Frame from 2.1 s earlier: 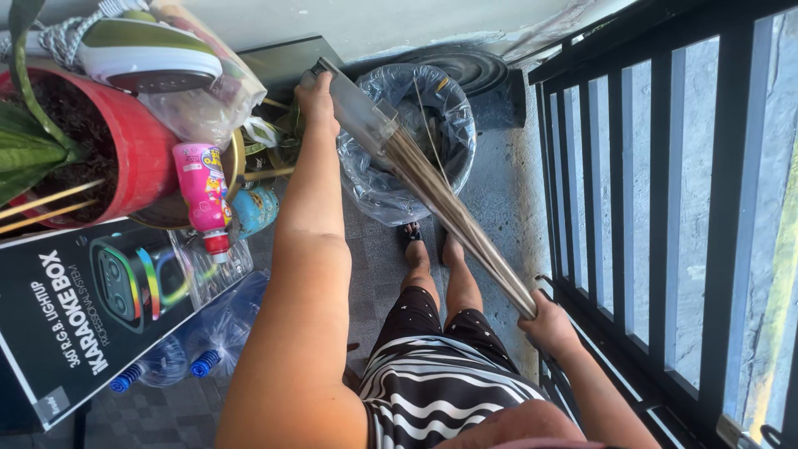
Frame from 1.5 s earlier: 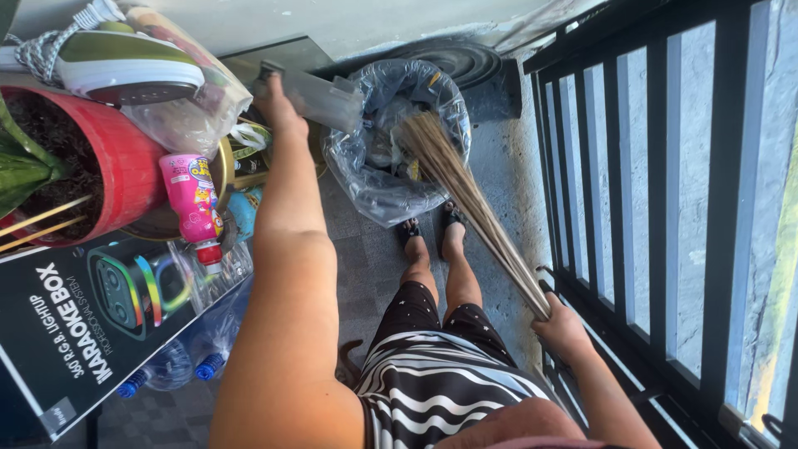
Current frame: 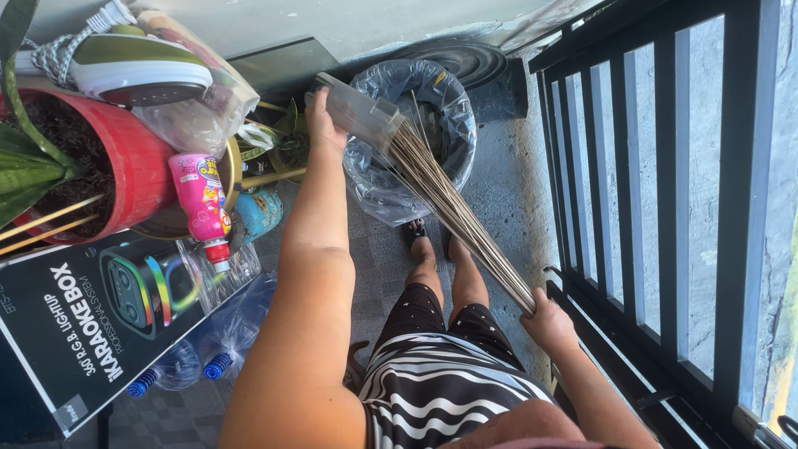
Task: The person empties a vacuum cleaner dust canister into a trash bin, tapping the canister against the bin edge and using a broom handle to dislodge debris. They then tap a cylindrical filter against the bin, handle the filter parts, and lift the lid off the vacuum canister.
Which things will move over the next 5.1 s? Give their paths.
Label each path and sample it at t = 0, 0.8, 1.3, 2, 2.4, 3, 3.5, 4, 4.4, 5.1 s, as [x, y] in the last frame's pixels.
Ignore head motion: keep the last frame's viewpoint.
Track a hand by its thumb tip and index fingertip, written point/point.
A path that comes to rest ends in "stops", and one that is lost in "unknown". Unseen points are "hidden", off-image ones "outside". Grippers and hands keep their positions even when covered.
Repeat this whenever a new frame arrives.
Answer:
clear plastic vacuum dust canister: [359, 114] [369, 120] [374, 120] [378, 119] [377, 114] [378, 119] [360, 119] [368, 118] [358, 111] [357, 117]
brown stick broom: [493, 261] [502, 252] [474, 248] [490, 244] [486, 249] [490, 229] [478, 246] [476, 245] [493, 229] [487, 245]
left hand: [322, 81]/[329, 81] [341, 89]/[345, 86] [341, 93]/[347, 83] [351, 82]/[346, 69] [337, 93]/[353, 85] [355, 102]/[335, 97] [337, 109]/[349, 98] [347, 109]/[356, 97] [330, 110]/[327, 87] [335, 111]/[339, 92]
right hand: [524, 317]/[533, 300] [532, 307]/[542, 282] [492, 298]/[487, 273] [518, 289]/[523, 266] [504, 297]/[507, 278] [519, 270]/[530, 256] [502, 300]/[492, 277] [500, 291]/[497, 266] [526, 268]/[534, 248] [513, 292]/[507, 275]

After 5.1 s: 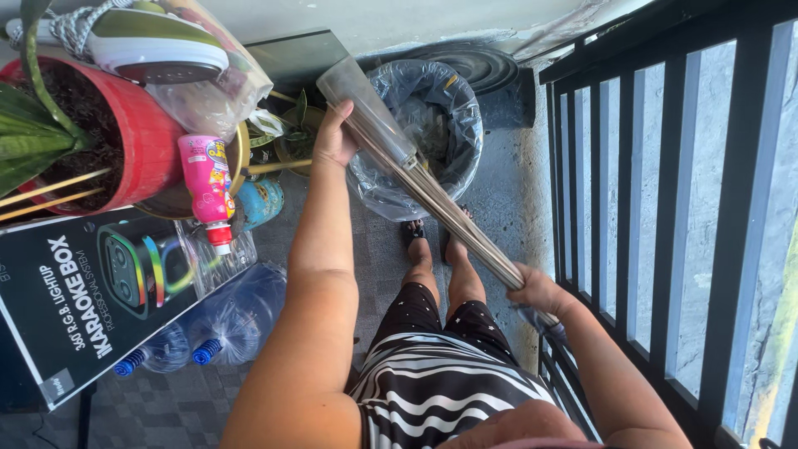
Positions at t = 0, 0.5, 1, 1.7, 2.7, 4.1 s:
clear plastic vacuum dust canister: [367, 112] [362, 109] [374, 105] [369, 118] [369, 112] [370, 95]
left hand: [345, 104]/[350, 87] [335, 102]/[348, 88] [347, 95]/[365, 84] [341, 116]/[364, 95] [344, 107]/[362, 95] [355, 96]/[347, 72]
right hand: [508, 297]/[503, 280] [496, 305]/[490, 287] [493, 294]/[489, 274] [492, 302]/[483, 279] [501, 288]/[496, 267] [492, 289]/[490, 265]

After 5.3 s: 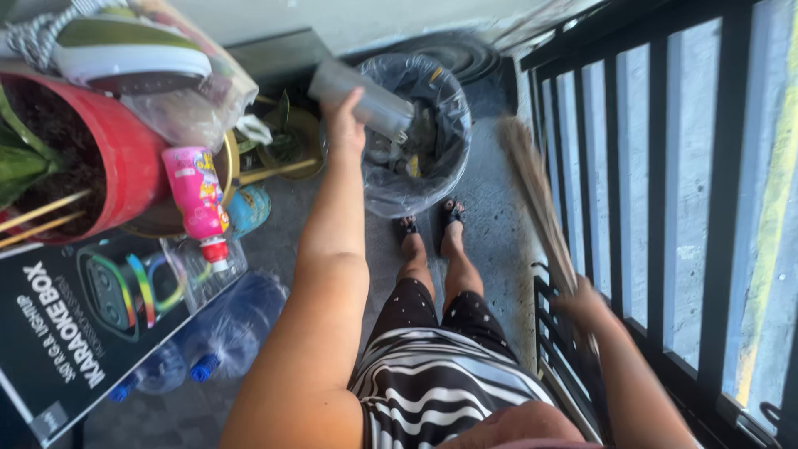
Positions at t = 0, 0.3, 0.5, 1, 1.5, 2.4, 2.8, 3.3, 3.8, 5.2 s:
clear plastic vacuum dust canister: [364, 101] [398, 104] [395, 111] [374, 137] [397, 130] [435, 133] [478, 133] [473, 125] [474, 127] [480, 154]
brown stick broom: [554, 247] [540, 189] [533, 185] [548, 188] [560, 101] [562, 57] stops
left hand: [360, 86]/[339, 71] [407, 124]/[376, 82] [403, 125]/[366, 94] [401, 140]/[356, 127] [422, 140]/[376, 123] [455, 144]/[434, 106] [393, 177]/[350, 182] [395, 180]/[369, 204] [395, 176]/[383, 197] [390, 177]/[388, 202]
right hand: [553, 303]/[577, 282] [535, 228]/[550, 205] [530, 209]/[534, 193] [546, 202]/[547, 175] [602, 74]/[565, 84] [441, 137]/[451, 106] [504, 124]/[499, 99] [492, 123]/[496, 101] [493, 124]/[498, 104] [501, 133]/[498, 141]

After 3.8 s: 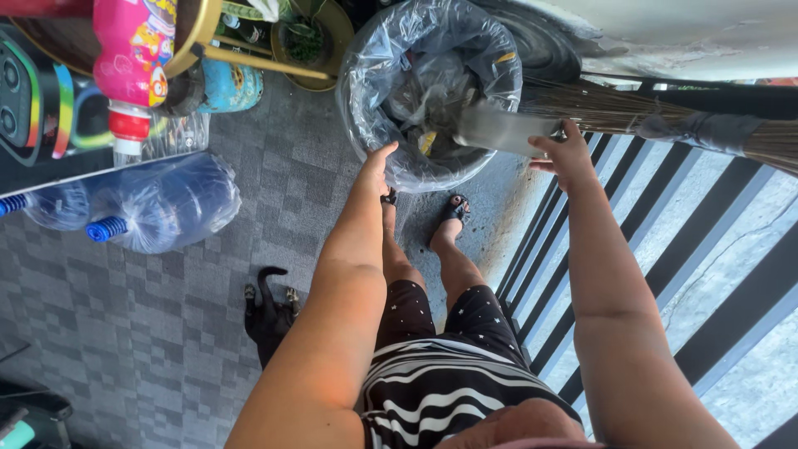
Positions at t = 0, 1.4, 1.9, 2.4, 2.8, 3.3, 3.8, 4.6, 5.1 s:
clear plastic vacuum dust canister: [509, 131] [499, 162] [489, 134] [339, 192] [216, 259] [132, 226] [57, 164] outside outside
left hand: [402, 136]/[379, 149] [396, 134]/[381, 158] [364, 158]/[327, 152] [338, 179]/[373, 167] [217, 268]/[226, 231] [157, 244]/[178, 215] [64, 162]/[105, 150] outside outside
right hand: [529, 139]/[546, 121] [531, 154]/[523, 159] [510, 172]/[540, 133] [390, 263]/[390, 225] [247, 291]/[249, 216] [177, 270]/[168, 196] [110, 208]/[75, 127] outside/[36, 93] outside

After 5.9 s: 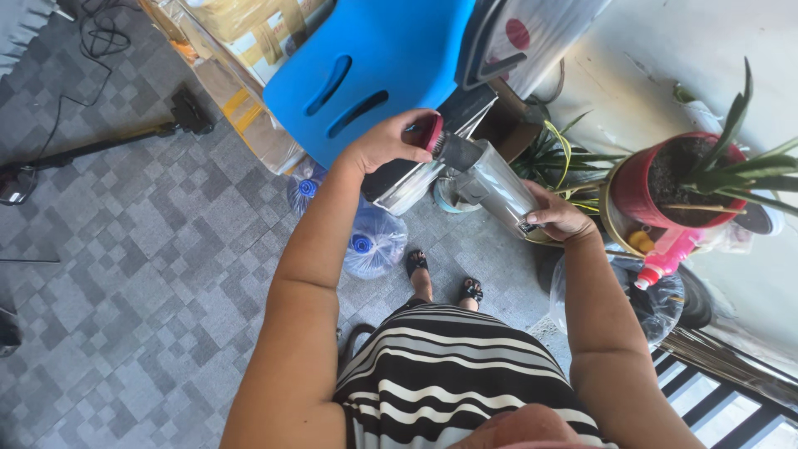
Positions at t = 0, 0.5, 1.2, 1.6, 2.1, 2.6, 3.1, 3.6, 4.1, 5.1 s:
clear plastic vacuum dust canister: [501, 190] [528, 213] [457, 122] [369, 71] [356, 71] [364, 72] [364, 72] [364, 72] hidden hidden
gray cylindrical filter with red cap: [449, 146] [493, 179] [377, 196] [304, 168] [303, 125] [372, 129] [486, 177] [572, 267] [620, 304] [581, 280]
left hand: [428, 159]/[437, 118] [479, 202]/[493, 154] [381, 191]/[371, 176] [302, 191]/[287, 179] [299, 150]/[292, 136] [373, 145]/[359, 124] [482, 202]/[473, 156] [556, 288]/[564, 247] [609, 318]/[615, 287] [579, 294]/[567, 263]
right hand: [531, 221]/[509, 186] [558, 248]/[542, 204] [474, 157]/[484, 112] [369, 102]/[392, 47] [369, 108]/[374, 45] [393, 140]/[389, 112] [491, 193]/[502, 165] [578, 273]/[588, 256] [622, 308]/[625, 298] [605, 302]/[616, 284]

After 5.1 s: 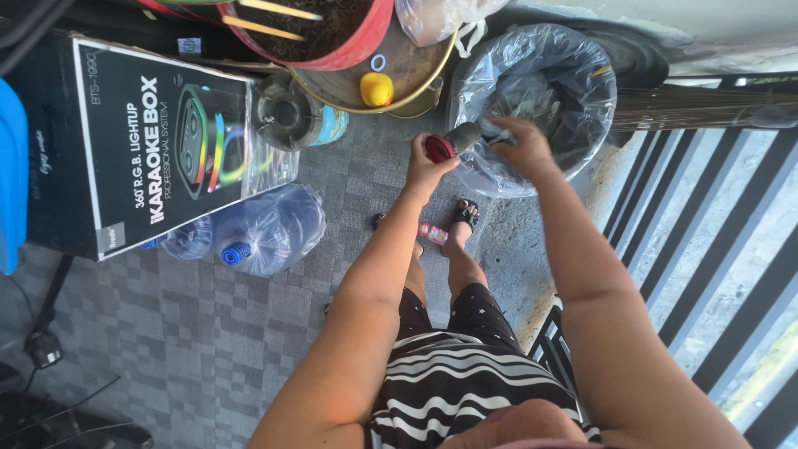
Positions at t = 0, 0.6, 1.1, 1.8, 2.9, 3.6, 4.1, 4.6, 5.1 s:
gray cylindrical filter with red cap: [453, 142] [472, 128] [491, 141] [462, 149] [404, 195] [425, 181] [501, 152] [525, 141] [531, 146]
pink drink bottle with red cap: [431, 233] [431, 233] [431, 233] hidden [446, 214] [465, 211] [562, 77] stops
left hand: [460, 160]/[432, 131] [468, 145]/[445, 122] [492, 146]/[477, 123] [434, 150]/[468, 167] [394, 206]/[399, 204] [419, 198]/[407, 183] [497, 174]/[482, 134] [523, 169]/[506, 126] [520, 164]/[528, 129]
right hand: [493, 150]/[493, 120] [534, 109]/[533, 103] [496, 138]/[496, 130] [497, 165]/[499, 143] [455, 218]/[445, 205] [473, 231]/[482, 211] [523, 160]/[522, 132] [551, 109]/[553, 104] [528, 147]/[522, 129]

